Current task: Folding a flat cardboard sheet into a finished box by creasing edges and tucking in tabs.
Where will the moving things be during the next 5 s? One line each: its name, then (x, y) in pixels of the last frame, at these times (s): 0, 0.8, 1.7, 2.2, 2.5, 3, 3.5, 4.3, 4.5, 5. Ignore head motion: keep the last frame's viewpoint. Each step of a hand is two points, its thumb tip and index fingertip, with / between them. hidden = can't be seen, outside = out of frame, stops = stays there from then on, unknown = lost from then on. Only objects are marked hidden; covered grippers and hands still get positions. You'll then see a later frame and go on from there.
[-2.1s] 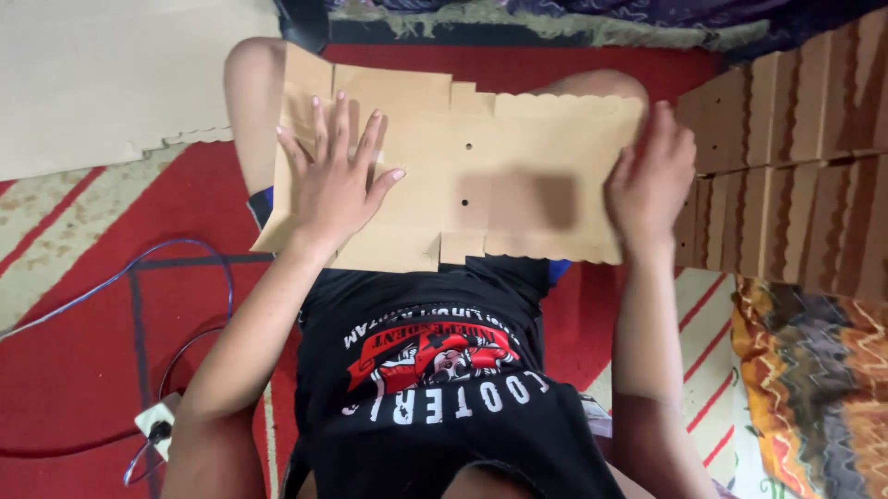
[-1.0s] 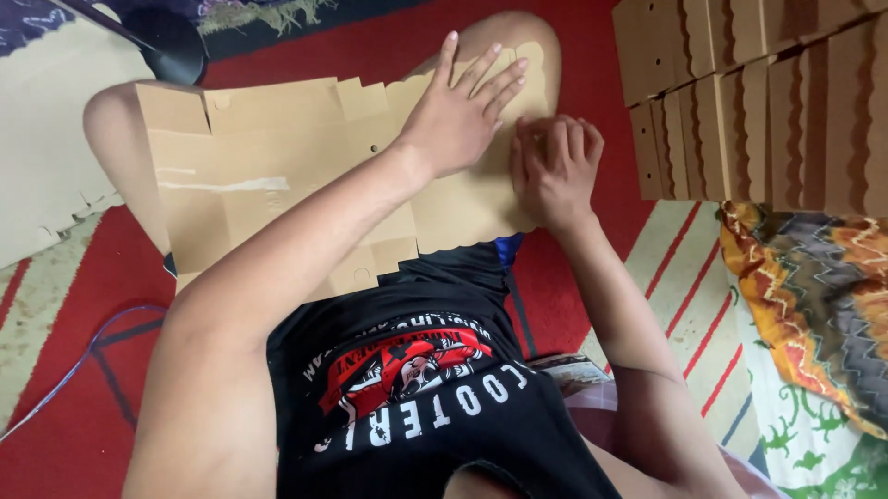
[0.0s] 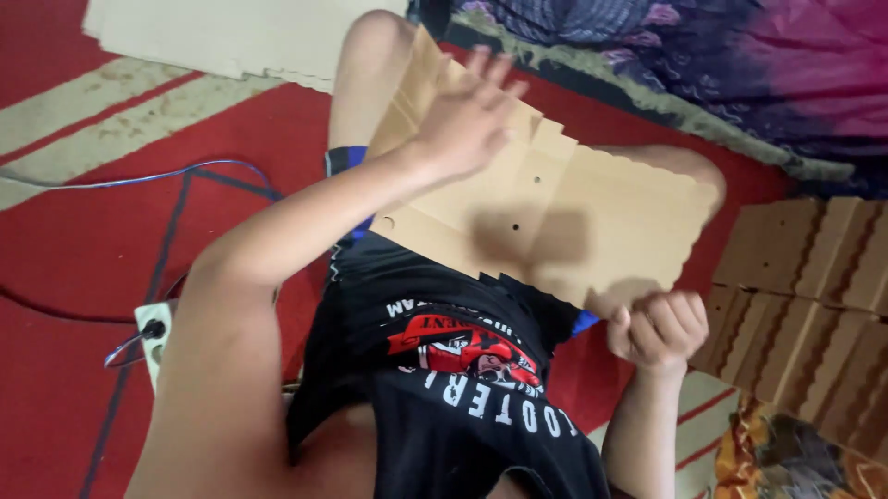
die-cut cardboard box blank: (520, 202) (498, 200) (517, 199) (518, 195) (516, 196) (513, 202) (517, 205) (528, 202) (528, 197) (536, 202)
left hand: (506, 130)/(520, 81) (352, 172)/(343, 130) (414, 251)/(391, 213) (425, 273)/(392, 230) (429, 275)/(391, 229) (429, 266)/(387, 215) (382, 211)/(349, 164) (390, 192)/(375, 171) (356, 152)/(378, 155) (452, 185)/(441, 129)
right hand: (628, 297)/(630, 313) (434, 171)/(388, 161) (424, 161)/(409, 138) (423, 146)/(410, 117) (417, 118)/(410, 84) (418, 96)/(425, 57) (447, 115)/(449, 66) (504, 235)/(504, 199) stops

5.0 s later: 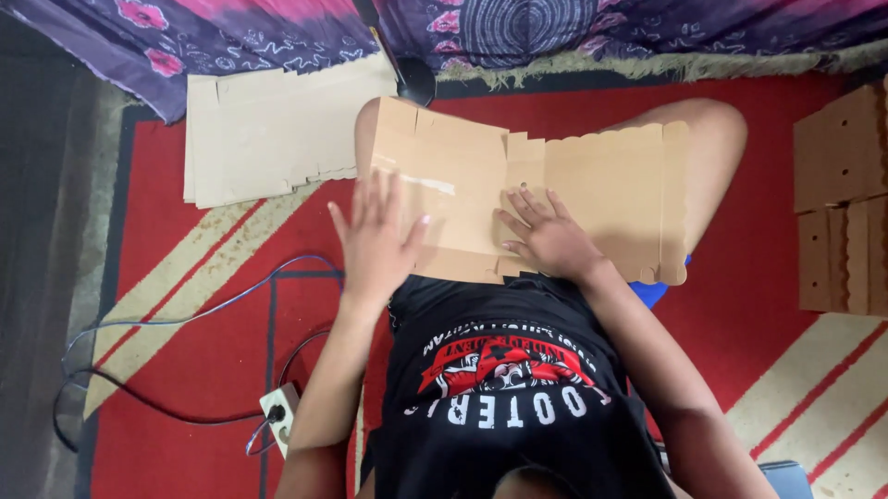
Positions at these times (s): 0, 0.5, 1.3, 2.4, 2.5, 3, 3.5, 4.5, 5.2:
die-cut cardboard box blank: (519, 205) (519, 207) (521, 200) (534, 56) (534, 34) (499, 183) (498, 184) (492, 186) (488, 189)
left hand: (427, 218)/(399, 175) (426, 247)/(416, 191) (445, 182)/(441, 141) outside (368, 5)/outside (438, 286)/(429, 270) (485, 180)/(475, 137) (404, 177)/(378, 139) (355, 141)/(329, 111)
right hand: (506, 247)/(499, 211) (504, 247)/(498, 211) (542, 213)/(545, 173) (649, 19)/(641, 3) (666, 15)/(657, 8) (542, 263)/(549, 254) (488, 183)/(491, 142) (545, 163)/(568, 121) (556, 144)/(576, 112)

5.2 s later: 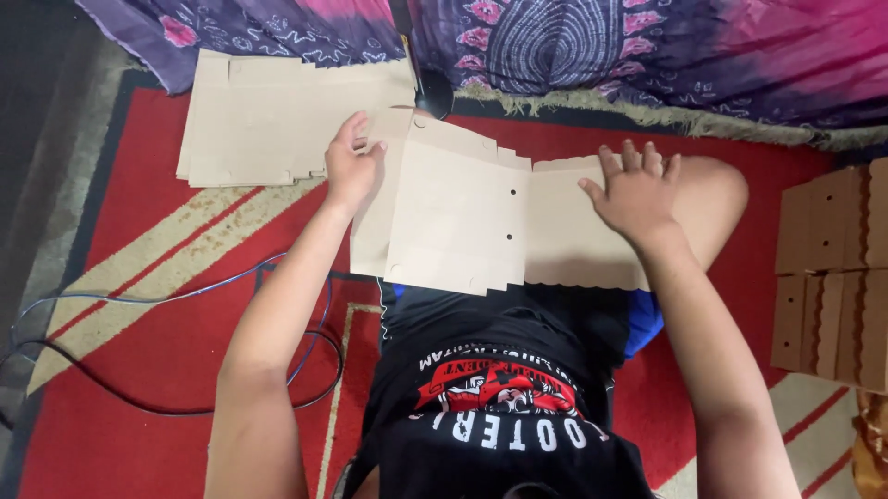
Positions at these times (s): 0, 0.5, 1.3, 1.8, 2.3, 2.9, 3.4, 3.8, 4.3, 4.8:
die-cut cardboard box blank: (509, 213) (509, 214) (517, 196) (537, 155) (553, 170) (509, 228) (507, 229) (510, 228) (511, 233) (516, 235)
left hand: (384, 146)/(363, 112) (377, 145)/(348, 102) (400, 115)/(408, 109) (366, 97)/(363, 76) (285, 87)/(265, 83) (366, 174)/(346, 137) (552, 249)/(567, 218) (647, 207)/(652, 205) (653, 199)/(647, 199) (584, 252)/(640, 230)
right hand: (584, 180)/(605, 152) (618, 167)/(626, 123) (675, 163)/(667, 112) (738, 145)/(730, 113) (850, 153)/(845, 125) (651, 195)/(665, 146) (634, 253)/(674, 205) (643, 269)/(683, 220) (649, 274)/(666, 245) (615, 271)/(629, 262)

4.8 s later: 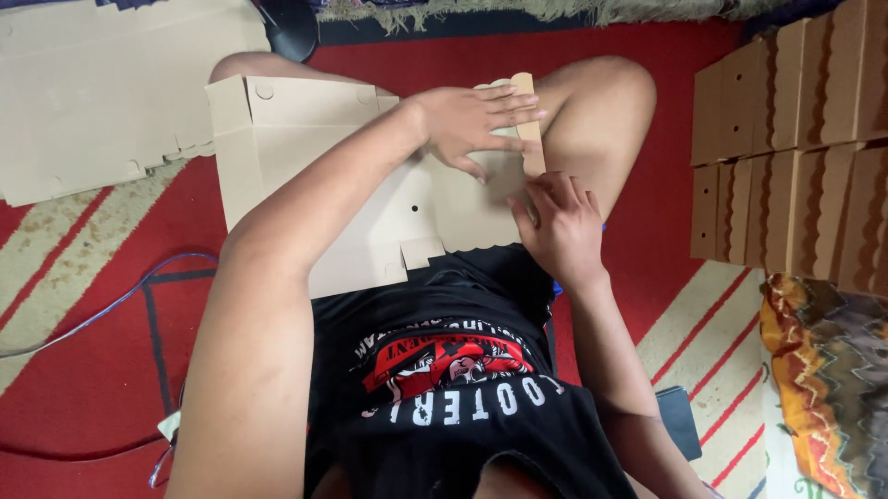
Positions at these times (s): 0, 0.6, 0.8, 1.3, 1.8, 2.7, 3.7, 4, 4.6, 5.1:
die-cut cardboard box blank: (408, 183) (405, 179) (405, 176) (402, 180) (399, 180) (391, 160) (386, 164) stops
left hand: (486, 182)/(535, 145) (510, 159)/(540, 123) (515, 155)/(541, 118) (531, 133)/(546, 92) (507, 110)/(510, 122) (470, 82)/(482, 94) (457, 57)/(490, 50) (426, 69)/(501, 34) (470, 61)/(471, 53) (438, 84)/(455, 12)
right hand: (515, 201)/(528, 187) (534, 177)/(537, 172) (534, 192)/(538, 183) (531, 179)/(539, 164) (529, 157)/(538, 145) (512, 205)/(518, 210) (513, 211)/(515, 211) (483, 219)/(527, 159) (510, 204)/(511, 171) (502, 212)/(509, 173)

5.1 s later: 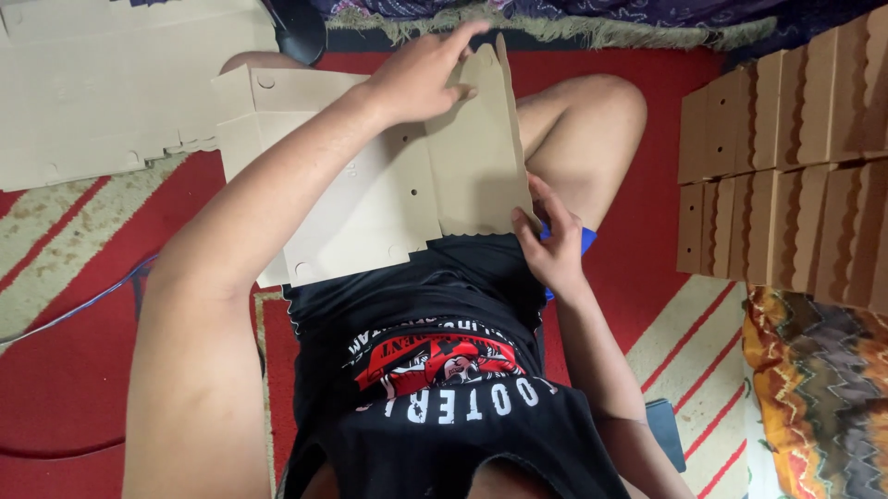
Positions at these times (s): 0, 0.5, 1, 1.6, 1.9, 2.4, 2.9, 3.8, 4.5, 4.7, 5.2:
die-cut cardboard box blank: (407, 166) (407, 171) (406, 167) (409, 144) (411, 157) (425, 156) (432, 150) (442, 155) (437, 144) (437, 142) (438, 150)
left hand: (461, 90)/(484, 22) (474, 109)/(490, 73) (484, 92)/(492, 76) (493, 27)/(496, 18) (493, 47)/(494, 38) (501, 46)/(504, 36) (516, 50)/(520, 32) (443, 105)/(467, 70) (452, 30)/(463, 6) (444, 32)/(457, 28) (416, 79)/(414, 22)
right hand: (516, 217)/(526, 179) (533, 213)/(541, 169) (557, 197)/(571, 158) (559, 221)/(560, 191) (554, 213)/(560, 198) (522, 194)/(528, 187) (512, 191)/(522, 198) (485, 203)/(487, 193) (514, 205)/(542, 164) (515, 206)/(545, 172) (521, 194)/(542, 173)

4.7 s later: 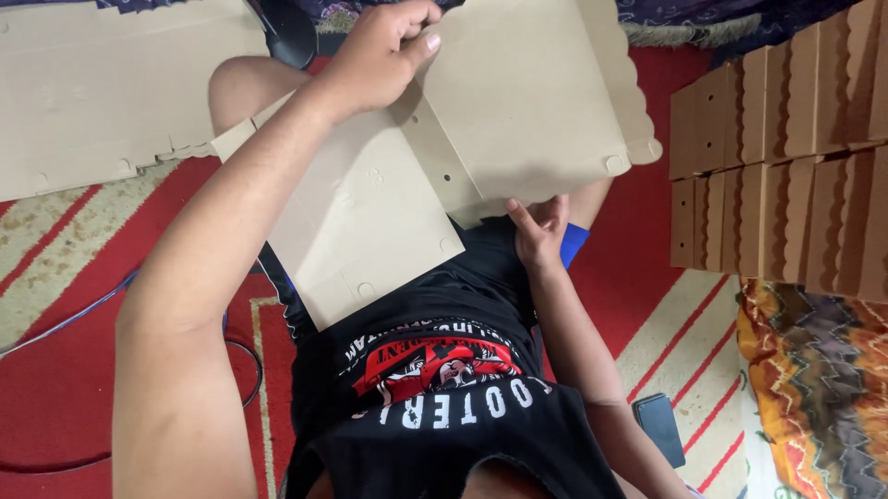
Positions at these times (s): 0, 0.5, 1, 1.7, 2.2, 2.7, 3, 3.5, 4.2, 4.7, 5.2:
die-cut cardboard box blank: (430, 150) (432, 158) (365, 193) (354, 188) (345, 200) (342, 195) (340, 192) (333, 194) (328, 195) (329, 198) (343, 198)
left hand: (432, 41)/(444, 37) (407, 88)/(403, 32) (446, 195)/(429, 152) (338, 163)/(339, 133) (421, 142)/(418, 144) (384, 103)/(395, 101) (373, 85)/(381, 87) (347, 65)/(348, 70) (338, 71)/(336, 71) (335, 69)/(335, 65) (361, 77)/(351, 73)
right hand: (510, 209)/(539, 175) (516, 198)/(536, 176) (424, 256)/(421, 218) (441, 176)/(439, 167) (426, 174)/(424, 179) (417, 152)/(419, 165) (424, 157)/(419, 161) (427, 174)/(422, 169) (426, 176)/(425, 168) (427, 173)/(426, 168) (440, 176)/(433, 173)

